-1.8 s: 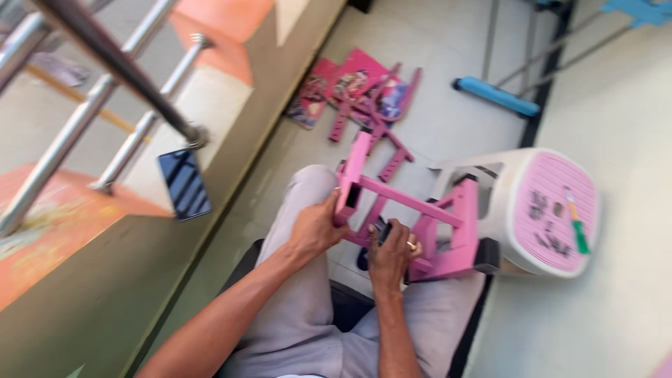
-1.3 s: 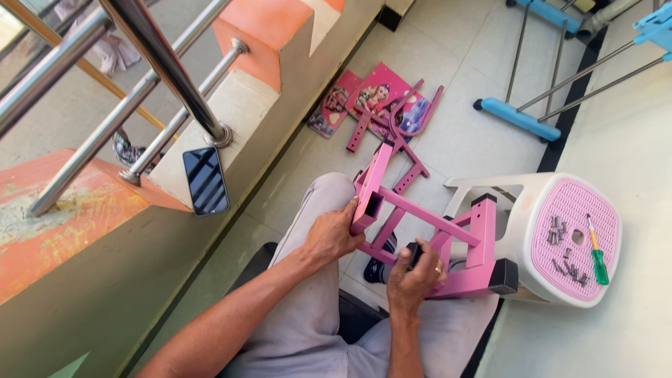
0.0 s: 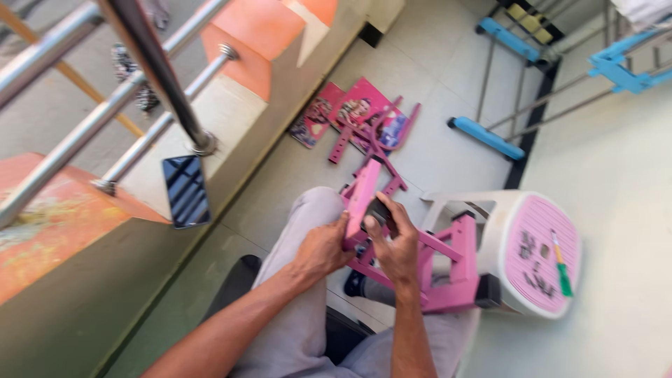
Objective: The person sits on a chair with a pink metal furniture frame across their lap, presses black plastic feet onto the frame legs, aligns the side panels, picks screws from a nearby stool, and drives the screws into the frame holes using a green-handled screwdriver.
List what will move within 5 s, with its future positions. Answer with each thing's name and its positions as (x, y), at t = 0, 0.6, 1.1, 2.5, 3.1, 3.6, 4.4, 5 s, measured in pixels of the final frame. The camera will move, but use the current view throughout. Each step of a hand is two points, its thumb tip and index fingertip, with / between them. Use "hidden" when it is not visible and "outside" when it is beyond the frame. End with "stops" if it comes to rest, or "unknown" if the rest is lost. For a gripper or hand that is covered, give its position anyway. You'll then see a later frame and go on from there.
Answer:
black plastic foot cap: (377, 213) (373, 224) (376, 221) (372, 223) (377, 213) (370, 221) (364, 224) (359, 225)
right hand: (364, 219)/(377, 195) (357, 234)/(377, 203) (362, 229)/(381, 202) (358, 231)/(373, 205) (392, 214)/(378, 201) (364, 229)/(371, 205) (350, 240)/(364, 212) (373, 234)/(378, 203)

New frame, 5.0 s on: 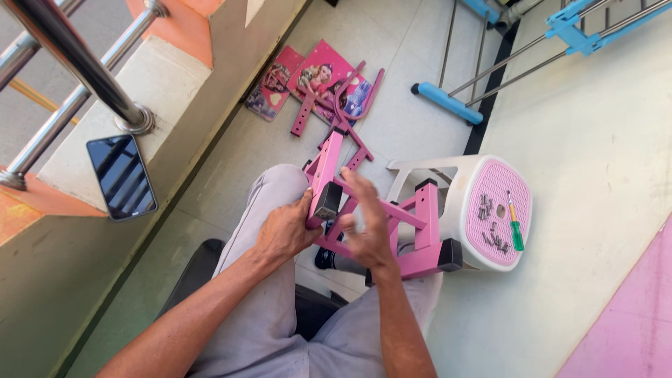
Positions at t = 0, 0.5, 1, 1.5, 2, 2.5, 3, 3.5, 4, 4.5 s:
pink metal base frame: (394, 223) (383, 219) (381, 223) (378, 226) (374, 232) (371, 250) (386, 212) (370, 228) stops
black plastic foot cap: (329, 201) (323, 214) (327, 206) (321, 208) (297, 241) (289, 274) hidden hidden hidden hidden
left hand: (318, 232)/(310, 189) (318, 232)/(309, 191) (323, 232)/(321, 188) (322, 230)/(324, 191) (289, 251)/(316, 190) (313, 249)/(312, 213) (318, 227)/(329, 196) (301, 239)/(307, 217) (308, 237)/(316, 212) (306, 236)/(313, 211)
right hand: (340, 211)/(345, 177) (315, 160)/(328, 196) (493, 258)/(475, 278) (427, 226)/(422, 232) (420, 250)/(427, 229) (418, 294)/(436, 269) (417, 260)/(436, 256) (397, 279)/(414, 270) (394, 276)/(410, 267) (390, 276)/(406, 266)

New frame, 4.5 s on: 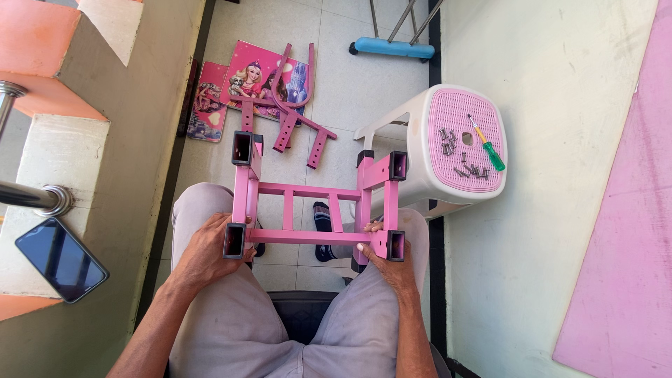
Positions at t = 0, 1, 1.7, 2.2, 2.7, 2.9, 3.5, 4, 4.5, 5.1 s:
pink metal base frame: (313, 213) (312, 213) (310, 206) (303, 168) (295, 202) (294, 215) (294, 222) (307, 248) (300, 260) (295, 248)
left hand: (252, 249)/(249, 222) (253, 249)/(248, 225) (248, 234)/(245, 206) (231, 133)/(226, 96) (246, 143)/(248, 115) (252, 153)/(256, 123) (262, 152)/(259, 126) (252, 180)/(275, 197) (255, 215)/(264, 225) (251, 224)/(252, 229)
right hand: (357, 247)/(369, 231) (358, 246)/(369, 229) (355, 239)/(369, 223) (310, 275)/(332, 242) (250, 312)/(263, 265) (237, 322)/(249, 287) (249, 271)/(261, 250) (248, 255)/(265, 246) (247, 245)/(263, 237) (256, 289)/(273, 247)

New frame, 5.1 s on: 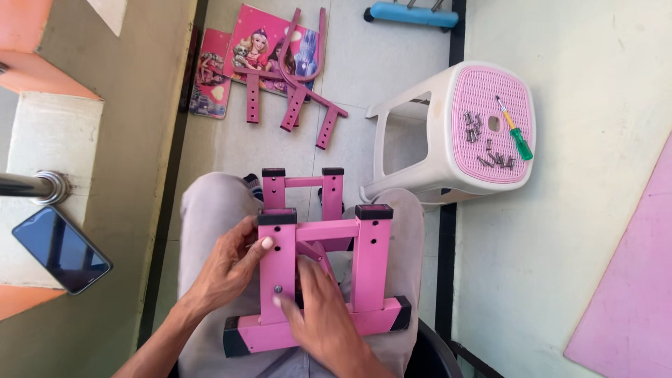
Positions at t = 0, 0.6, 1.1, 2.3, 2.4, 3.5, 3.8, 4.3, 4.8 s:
pink metal base frame: (315, 262) (308, 268) (330, 252) (314, 268) (314, 271) (304, 232) (299, 231) (299, 243) (312, 290)
pink curved two-legged metal support: (309, 94) (309, 94) (309, 94) (309, 94) (309, 94) (312, 87) (318, 62) (352, 3) (338, 101)
left hand: (270, 239)/(270, 241) (264, 241)/(271, 236) (290, 220)/(295, 216) (275, 223)/(275, 236) (273, 223)/(275, 235) (267, 210)/(258, 217) (263, 209)/(255, 216) (257, 187)/(247, 208) (284, 151)/(299, 160)
right hand: (276, 305)/(292, 261) (360, 272)/(368, 263) (382, 274)/(378, 262) (362, 268)/(364, 260) (360, 268)/(366, 257) (323, 129)/(320, 134) (320, 102)/(321, 105) (377, 107)/(371, 118) (371, 173)/(367, 181)

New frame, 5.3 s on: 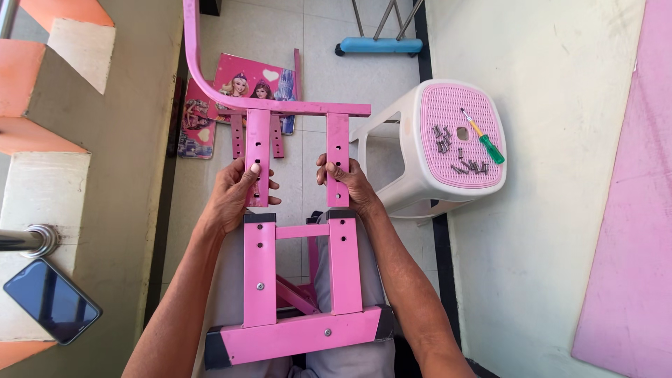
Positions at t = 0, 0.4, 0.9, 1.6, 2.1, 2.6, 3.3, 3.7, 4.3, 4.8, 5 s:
pink curved two-legged metal support: (281, 108) (279, 111) (281, 113) (284, 116) (282, 116) (282, 117) (274, 117) (274, 118) (270, 119) stops
left hand: (257, 163)/(266, 167) (258, 166)/(264, 166) (257, 167)/(265, 166) (261, 172)/(268, 169) (258, 174)/(265, 170) (257, 173)/(266, 171) (242, 146)/(269, 163) (230, 145)/(267, 164) (232, 149)/(266, 167) stops
right hand: (327, 165)/(320, 166) (328, 163)/(318, 167) (331, 163)/(319, 167) (333, 167)/(323, 171) (333, 166)/(322, 171) (332, 165)/(324, 169) (334, 162)/(321, 167) (333, 166)/(320, 171) (348, 154)/(319, 158) (348, 158)/(319, 162) (349, 160)/(320, 164)

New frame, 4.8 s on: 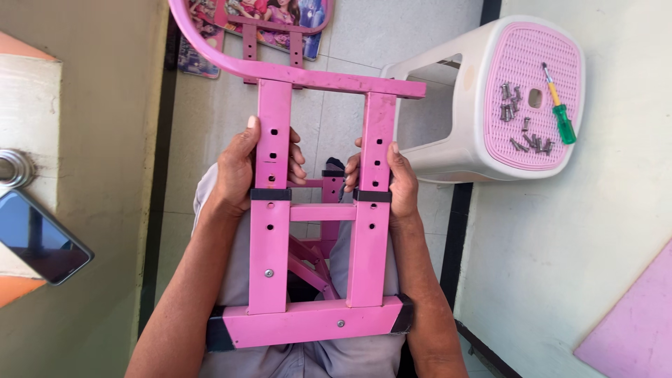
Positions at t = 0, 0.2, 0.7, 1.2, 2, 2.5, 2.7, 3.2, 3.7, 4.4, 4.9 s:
pink curved two-legged metal support: (302, 79) (304, 82) (304, 87) (302, 92) (304, 94) (302, 98) (300, 99) (302, 100) (303, 98) (302, 102) (302, 104)
left hand: (249, 118)/(295, 138) (250, 119)/(294, 141) (251, 124)/(294, 145) (247, 129)/(291, 148) (250, 122)/(294, 127) (250, 127)/(292, 131) (250, 129)/(291, 132) (243, 124)/(296, 134) (251, 123)/(295, 124) (252, 131)/(291, 127) (251, 132)/(292, 128)
right hand: (398, 145)/(359, 142) (399, 148)/(359, 144) (395, 151)/(357, 149) (391, 153)/(354, 152) (392, 155)/(355, 155) (393, 159)/(356, 158) (393, 160)/(356, 159) (393, 160)/(356, 159) (396, 151)/(360, 143) stops

